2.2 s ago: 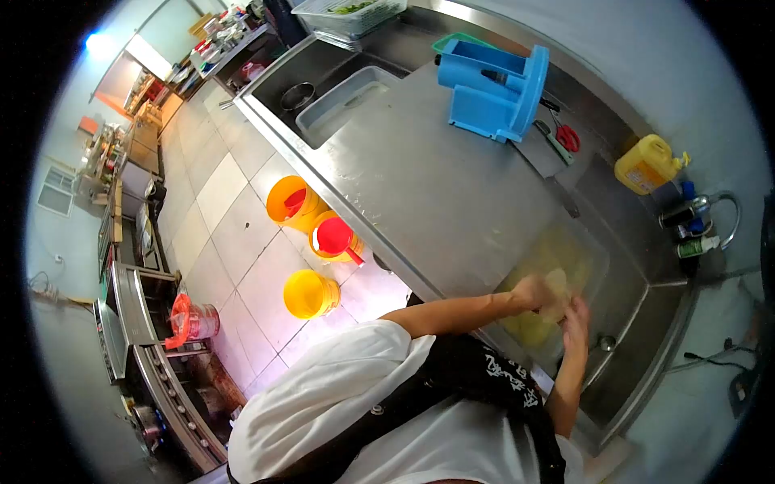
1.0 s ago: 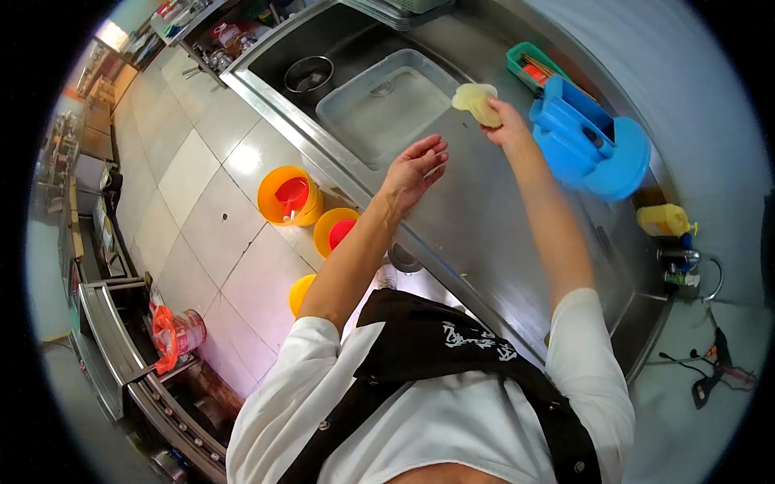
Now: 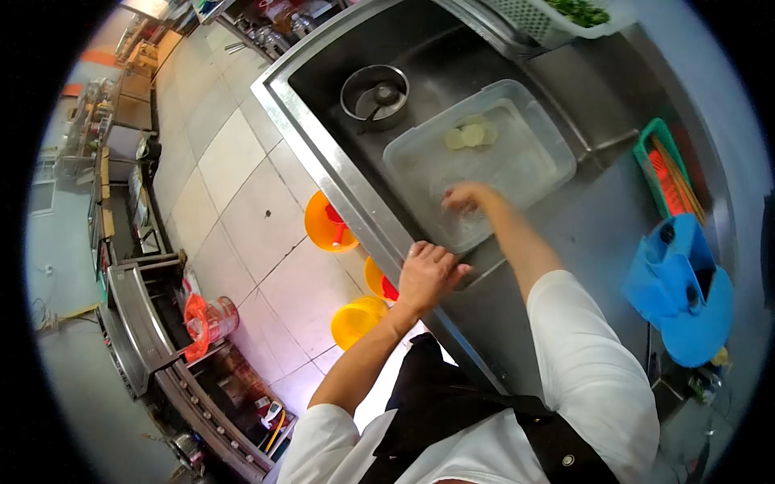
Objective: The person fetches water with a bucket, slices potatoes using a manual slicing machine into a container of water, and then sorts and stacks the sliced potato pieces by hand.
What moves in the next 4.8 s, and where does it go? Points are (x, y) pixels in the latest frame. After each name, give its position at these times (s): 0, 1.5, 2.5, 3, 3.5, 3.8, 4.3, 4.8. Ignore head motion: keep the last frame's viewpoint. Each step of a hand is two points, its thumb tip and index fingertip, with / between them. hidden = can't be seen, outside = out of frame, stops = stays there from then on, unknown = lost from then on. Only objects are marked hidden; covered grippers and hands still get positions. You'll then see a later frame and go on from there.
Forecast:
left hand: (466, 268)/(452, 265) (459, 275)/(446, 272) (593, 437)/(594, 433) (612, 429)/(611, 426) (611, 428)/(608, 419) (610, 424)/(609, 417) stops
right hand: (447, 200)/(451, 199) (595, 365)/(610, 351) (573, 387)/(580, 381) (576, 392)/(575, 388) (618, 427)/(617, 418) (622, 431)/(619, 422) (615, 433)/(608, 429) (601, 363)/(601, 361)

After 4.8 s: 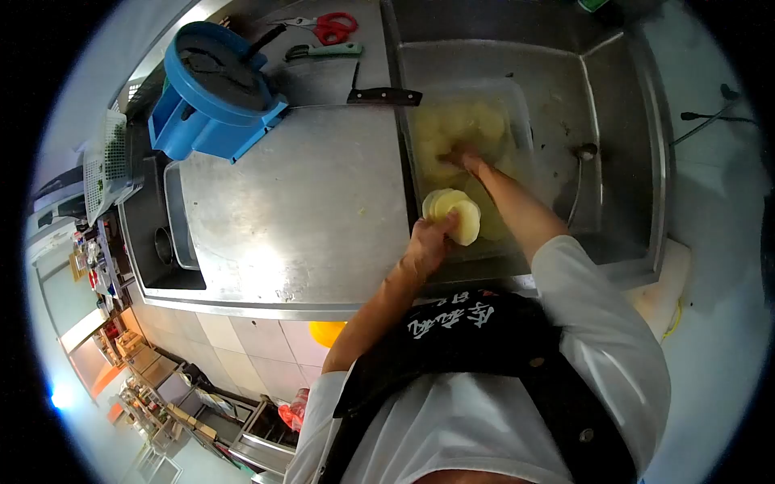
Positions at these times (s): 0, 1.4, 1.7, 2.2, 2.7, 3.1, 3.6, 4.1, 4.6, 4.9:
stack of potato slices: (453, 214) (455, 224) (454, 227) (459, 221) (460, 208) (447, 211) (439, 210) (453, 190) (195, 247) (175, 235)
left hand: (453, 210)/(456, 209) (455, 215)/(456, 205) (454, 222)/(455, 213) (459, 215)/(459, 208) (455, 204)/(458, 191) (447, 205)/(451, 193) (439, 207)/(440, 193) (447, 195)/(442, 178) (185, 251)/(190, 236) (164, 246)/(163, 241)
right hand: (439, 154)/(453, 147) (477, 216)/(471, 179) (480, 156)/(491, 139) (436, 170)/(433, 165) (487, 204)/(473, 192) (500, 196)/(497, 189) (504, 192)/(496, 169) (487, 190)/(475, 181) (491, 178)/(485, 174) (502, 181)/(498, 179)

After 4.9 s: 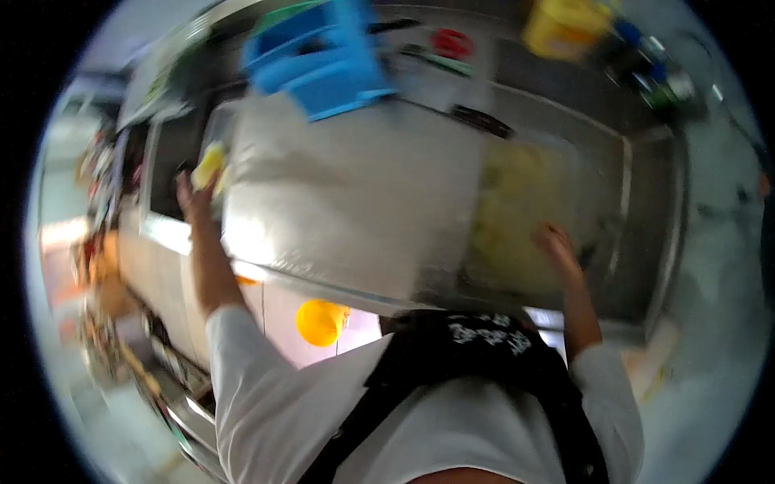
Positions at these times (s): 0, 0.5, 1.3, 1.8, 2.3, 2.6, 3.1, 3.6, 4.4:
stack of potato slices: hidden hidden (521, 204) (507, 236) (509, 239) (503, 242) (514, 230) (509, 226) (492, 212)
left hand: (196, 173)/(195, 168) (352, 167)/(356, 159) (518, 198)/(518, 196) (504, 231)/(503, 222) (504, 233)/(504, 222) (502, 236)/(501, 225) (510, 231)/(505, 216) (509, 228)/(507, 212) (488, 211)/(487, 199)
right hand: (545, 224)/(540, 223) (527, 158)/(543, 160) (530, 198)/(522, 190) (520, 169)/(517, 170) (499, 217)/(497, 215) (544, 213)/(537, 208) (548, 219)/(540, 212) (532, 238)/(532, 235) (506, 219)/(510, 217)

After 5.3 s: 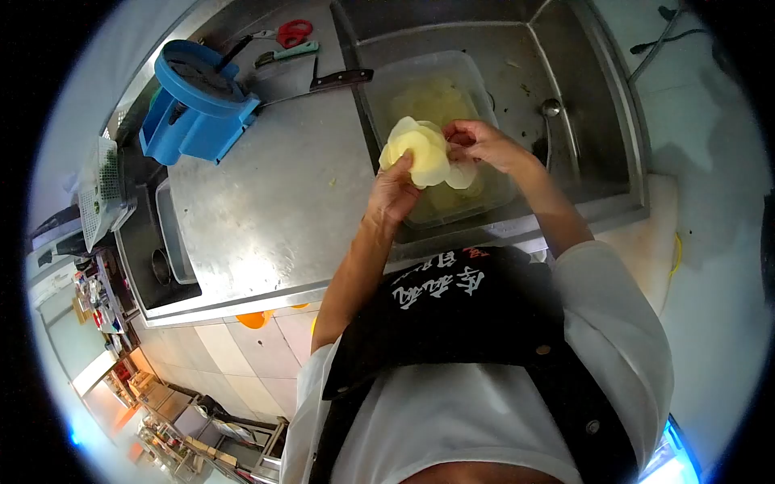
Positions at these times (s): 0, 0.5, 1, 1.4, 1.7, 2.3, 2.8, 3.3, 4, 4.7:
stack of potato slices: (418, 151) (441, 168) (205, 225) hidden hidden hidden hidden hidden hidden hidden
stack of potato slices: hidden hidden hidden hidden hidden (425, 168) (430, 170) (437, 194) (423, 170) (423, 177)
left hand: (410, 154)/(413, 141) (434, 174)/(443, 161) (199, 241)/(205, 227) (157, 247)/(165, 240) (243, 199)/(247, 187) (388, 173)/(392, 168) (414, 167)/(417, 164) (429, 186)/(431, 185) (412, 168)/(417, 164) (415, 175)/(418, 164)
right hand: (453, 150)/(442, 140) (454, 138)/(450, 135) (465, 131)/(460, 130) (465, 139)/(465, 142) (446, 156)/(452, 151) (424, 161)/(421, 159) (433, 152)/(433, 150) (434, 141)/(436, 132) (439, 158)/(430, 149) (433, 166)/(425, 150)

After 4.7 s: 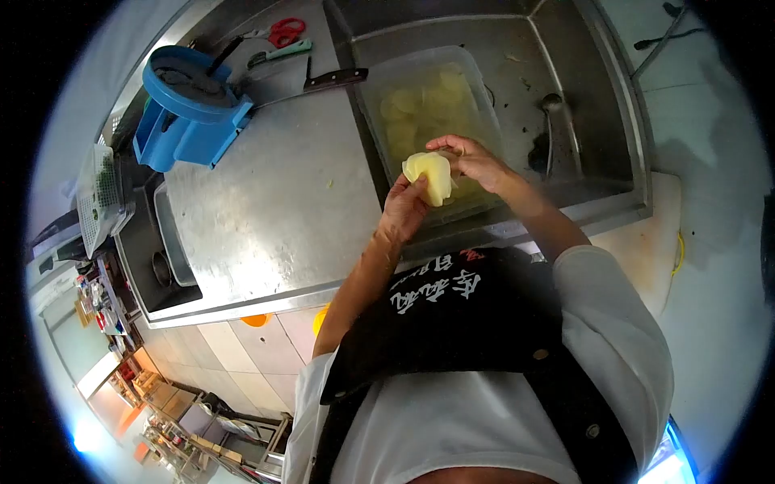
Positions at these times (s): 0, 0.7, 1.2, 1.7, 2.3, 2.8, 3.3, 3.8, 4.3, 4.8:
stack of potato slices: (429, 177) (424, 172) (428, 171) (422, 184) (427, 185) (422, 171) (363, 170) (171, 248) hidden hidden
left hand: (420, 175)/(423, 164) (413, 170)/(420, 163) (420, 170)/(424, 159) (415, 186)/(415, 171) (416, 184)/(422, 173) (416, 173)/(420, 162) (338, 183)/(351, 165) (165, 253)/(171, 243) (321, 169)/(327, 159) (382, 146)/(389, 143)
right hand: (439, 166)/(430, 149) (421, 125)/(425, 110) (443, 113)/(439, 110) (456, 133)/(452, 127) (433, 139)/(427, 136) (437, 156)/(431, 153) (469, 136)/(464, 135) (482, 140)/(479, 138) (429, 91)/(444, 69) (402, 129)/(399, 119)

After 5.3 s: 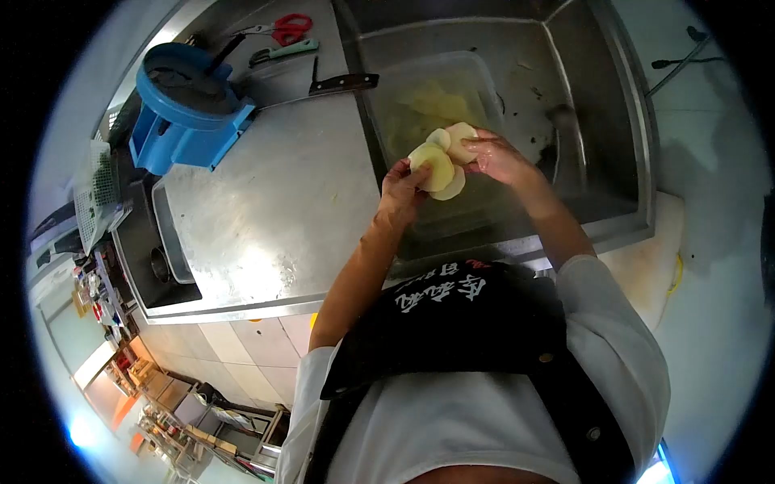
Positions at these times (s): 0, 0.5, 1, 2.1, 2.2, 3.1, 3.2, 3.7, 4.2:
stack of potato slices: (438, 163) (432, 181) (444, 191) (447, 168) (450, 172) (450, 191) (452, 190) (440, 186) (440, 182)
left hand: (427, 166)/(421, 158) (424, 182)/(419, 171) (436, 189)/(430, 181) (437, 177)/(432, 169) (437, 177)/(432, 167) (440, 192)/(446, 181) (443, 189)/(450, 179) (432, 192)/(436, 182) (431, 186)/(431, 169)
right hand: (461, 140)/(450, 135) (449, 164)/(437, 161) (458, 147)/(456, 149) (458, 147)/(451, 142) (458, 151)/(450, 146) (428, 158)/(427, 145) (431, 176)/(428, 164) (465, 175)/(461, 171) (455, 171)/(445, 165)

